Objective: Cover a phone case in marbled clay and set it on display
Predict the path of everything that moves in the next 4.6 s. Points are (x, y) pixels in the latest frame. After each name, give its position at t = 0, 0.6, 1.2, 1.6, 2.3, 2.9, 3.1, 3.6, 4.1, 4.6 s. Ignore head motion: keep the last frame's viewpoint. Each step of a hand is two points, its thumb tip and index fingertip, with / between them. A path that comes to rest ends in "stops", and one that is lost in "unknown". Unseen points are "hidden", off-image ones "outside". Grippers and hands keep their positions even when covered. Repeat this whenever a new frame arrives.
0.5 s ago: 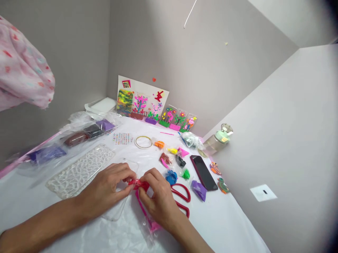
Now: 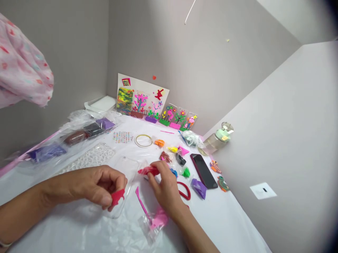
red clay in plastic wrapper: (148, 171) (159, 158) stops
small piece of red clay: (117, 196) hidden hidden hidden hidden hidden hidden (138, 183) (135, 185) (133, 191)
plain clear phone case: (121, 185) (121, 185) (121, 185) (121, 185) (127, 182) stops
red-handled scissors: (180, 193) (180, 193) (180, 193) (180, 193) (180, 193) (172, 201) (171, 201) (179, 194) stops
left hand: (116, 203)/(116, 199) (140, 183)/(144, 177) (119, 150)/(150, 163) (120, 147)/(145, 160) (117, 206)/(124, 195) (130, 173)/(130, 177) (134, 177)/(135, 174) (137, 185)/(138, 185) (132, 184)/(133, 188) (132, 180)/(130, 185)
right hand: (150, 174)/(148, 169) (127, 197)/(132, 171) (112, 207)/(132, 165) (137, 188)/(128, 173) (145, 174)/(143, 177) (157, 164)/(157, 167) (157, 163)/(156, 168) (137, 185)/(142, 182) (132, 185)/(139, 184) (129, 191)/(137, 189)

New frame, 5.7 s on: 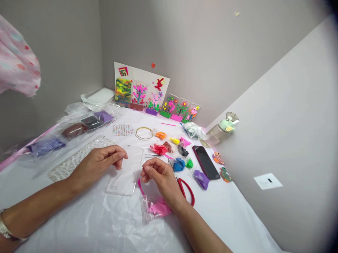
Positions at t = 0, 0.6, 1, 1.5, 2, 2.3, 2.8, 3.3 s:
left hand: (126, 152)/(124, 162) (128, 154)/(117, 167) (129, 161)/(126, 165) (128, 162)/(130, 163) (127, 162)/(129, 165) (126, 160)/(129, 162) (127, 160)/(133, 156) (134, 175)/(135, 176)
right hand: (143, 165)/(143, 169) (143, 165)/(143, 169) (142, 168)/(143, 168) (142, 167)/(142, 169) (140, 171)/(140, 171) (138, 172)/(139, 171) (138, 172)/(140, 172) (134, 175)/(138, 174)

